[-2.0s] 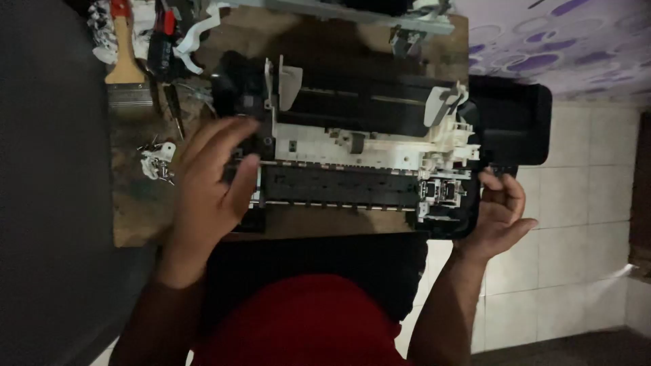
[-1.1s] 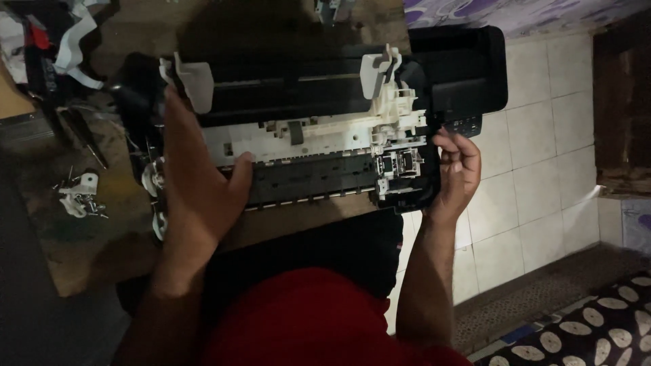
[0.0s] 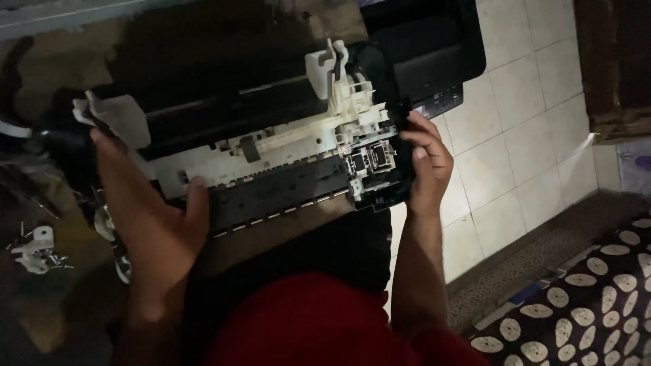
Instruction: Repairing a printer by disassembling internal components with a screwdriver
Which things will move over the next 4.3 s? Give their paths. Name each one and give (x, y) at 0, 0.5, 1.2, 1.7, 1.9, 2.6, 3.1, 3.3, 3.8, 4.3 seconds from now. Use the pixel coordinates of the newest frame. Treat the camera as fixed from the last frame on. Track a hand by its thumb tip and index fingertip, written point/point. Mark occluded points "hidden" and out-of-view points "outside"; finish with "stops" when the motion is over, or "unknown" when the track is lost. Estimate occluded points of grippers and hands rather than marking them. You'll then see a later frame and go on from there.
left hand: (194, 175)/(100, 138) (194, 176)/(99, 138) (194, 173)/(98, 138) (192, 173)/(99, 140) (196, 168)/(109, 126) (163, 174)/(100, 140) (158, 177)/(89, 143) (164, 178)/(96, 146) (153, 183)/(89, 144) (163, 178)/(98, 142)
right hand: (418, 148)/(401, 137) (419, 148)/(395, 130) (387, 173)/(375, 132) (380, 187)/(376, 127) (390, 184)/(390, 122) (359, 122)/(373, 79) (357, 120)/(367, 94) (354, 118)/(365, 94) (357, 119)/(368, 92) (359, 124)/(363, 99)

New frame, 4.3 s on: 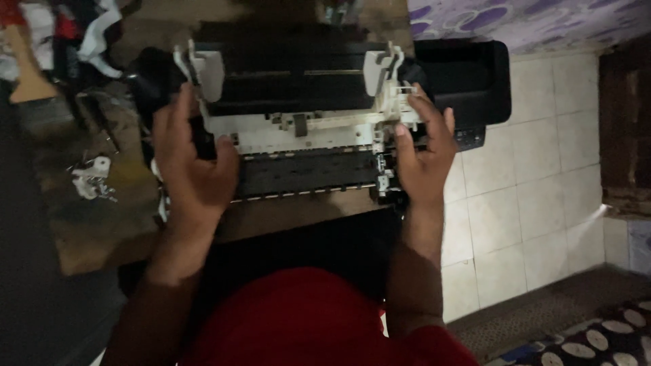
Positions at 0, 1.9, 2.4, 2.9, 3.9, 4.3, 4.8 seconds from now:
right hand: (400, 123)/(409, 100) (399, 122)/(412, 100) (406, 125)/(421, 145) (397, 125)/(406, 105) (390, 131)/(404, 108) (386, 134)/(403, 107) (381, 134)/(403, 108)

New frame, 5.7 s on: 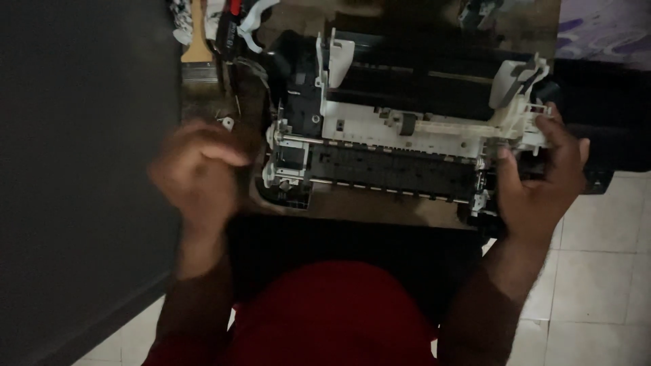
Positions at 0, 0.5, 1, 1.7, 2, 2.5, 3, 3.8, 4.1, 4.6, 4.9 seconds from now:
red and black multi-bit screwdriver: (229, 25) (229, 25) (228, 10) outside outside (108, 32) (139, 86) (163, 20) outside (219, 6) (217, 15)
left hand: (218, 144)/(241, 145) (231, 27)/(215, 24) (243, 23)/(220, 7) (215, 0)/(203, 18) (196, 9)/(186, 19) (159, 44)/(117, 39) (138, 91)/(179, 44) (193, 36)/(174, 33) (203, 17)/outside (223, 14)/outside (218, 41)/outside
right hand: (506, 148)/(539, 123) (500, 152)/(536, 122) (502, 152)/(536, 124) (501, 153)/(536, 125) (502, 152)/(535, 124) (503, 150)/(538, 122) (505, 148)/(537, 121) (504, 150)/(536, 123) (501, 151)/(534, 124) (498, 152)/(535, 123) (499, 149)/(563, 114)

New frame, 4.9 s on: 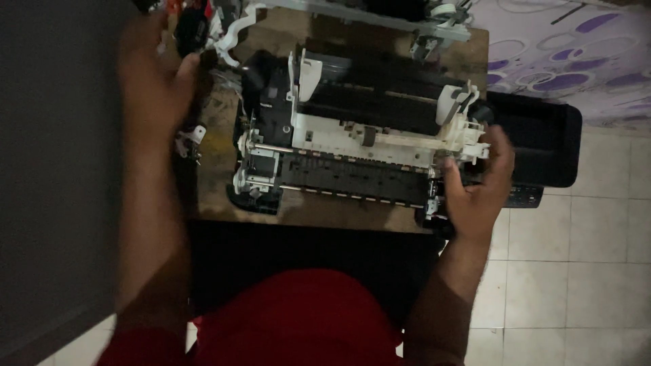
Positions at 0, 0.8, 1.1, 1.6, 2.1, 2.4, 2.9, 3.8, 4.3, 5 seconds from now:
left hand: (197, 53)/(171, 13) (308, 116)/(285, 80) (310, 106)/(285, 75) (310, 96)/(292, 69) (317, 96)/(298, 47) (318, 97)/(296, 50) (313, 104)/(300, 54) (306, 95)/(301, 49) (318, 89)/(306, 37) (319, 89)/(307, 32)
right hand: (448, 160)/(494, 130) (481, 164)/(506, 131) (492, 167)/(515, 149) (464, 172)/(471, 165) (454, 174)/(473, 165) (456, 171)/(472, 164) (460, 170)/(477, 167) (466, 171)/(475, 165) (467, 169)/(476, 168) (471, 169)/(481, 169)

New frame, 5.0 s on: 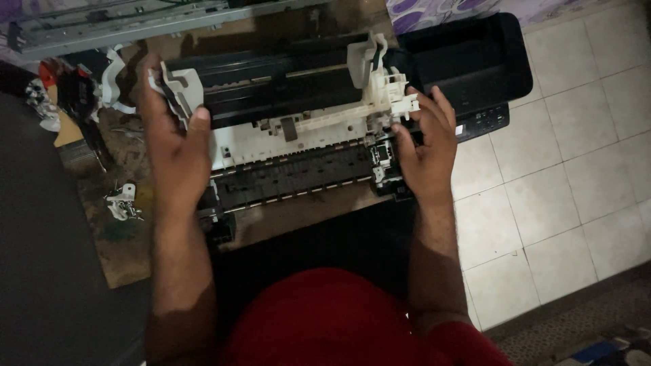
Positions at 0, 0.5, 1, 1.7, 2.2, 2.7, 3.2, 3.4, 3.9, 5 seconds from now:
red and black multi-bit screwdriver: (76, 91) (76, 91) (76, 91) (76, 91) (76, 91) (62, 101) (49, 84) (37, 111) outside (482, 178)
crumpled white cloth: (99, 93) (99, 93) (99, 93) (99, 93) (99, 93) (99, 93) (89, 83) (66, 88) (45, 119) (93, 121)
left hand: (199, 108)/(152, 58) (198, 109)/(146, 58) (207, 116)/(173, 71) (202, 124)/(150, 74) (36, 175)/(14, 160) (95, 128)/(57, 120) (83, 110)/(65, 123) (73, 133)/(53, 158) (22, 171)/outside (387, 186)/(401, 174)
right hand: (397, 123)/(406, 119) (398, 123)/(408, 118) (393, 125)/(400, 116) (418, 120)/(413, 109) (452, 123)/(453, 118) (437, 125)/(440, 120) (442, 124)/(439, 119) (446, 123)/(442, 118) (446, 125)/(441, 120) (486, 203)/(493, 138)

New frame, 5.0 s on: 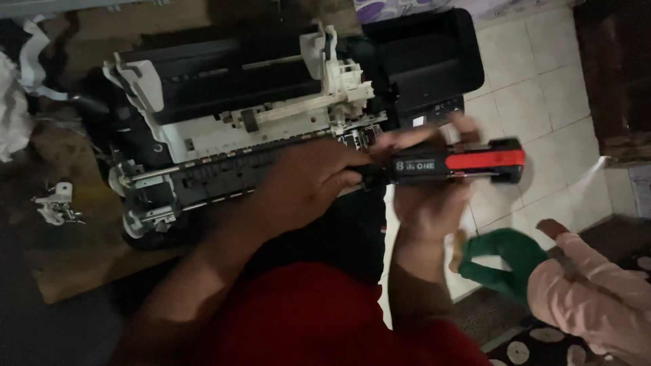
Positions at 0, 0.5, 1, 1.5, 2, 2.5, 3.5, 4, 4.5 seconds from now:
red and black multi-bit screwdriver: (448, 165) (455, 167) (468, 109) (449, 112) (449, 106) (449, 101) (434, 75) (458, 70) (457, 73)
left hand: (357, 176)/(370, 163) (348, 170)/(338, 157) (334, 183)/(332, 172) (323, 182)/(330, 174) (324, 181)/(331, 173) (324, 181)/(330, 174) stops
right hand: (453, 188)/(457, 126) (430, 171)/(452, 140) (421, 101)/(453, 81) (406, 112)/(428, 86) (407, 109)/(426, 84) (406, 105)/(422, 82) (419, 93)/(432, 56) (474, 53)/(477, 34) (496, 69)/(486, 40)

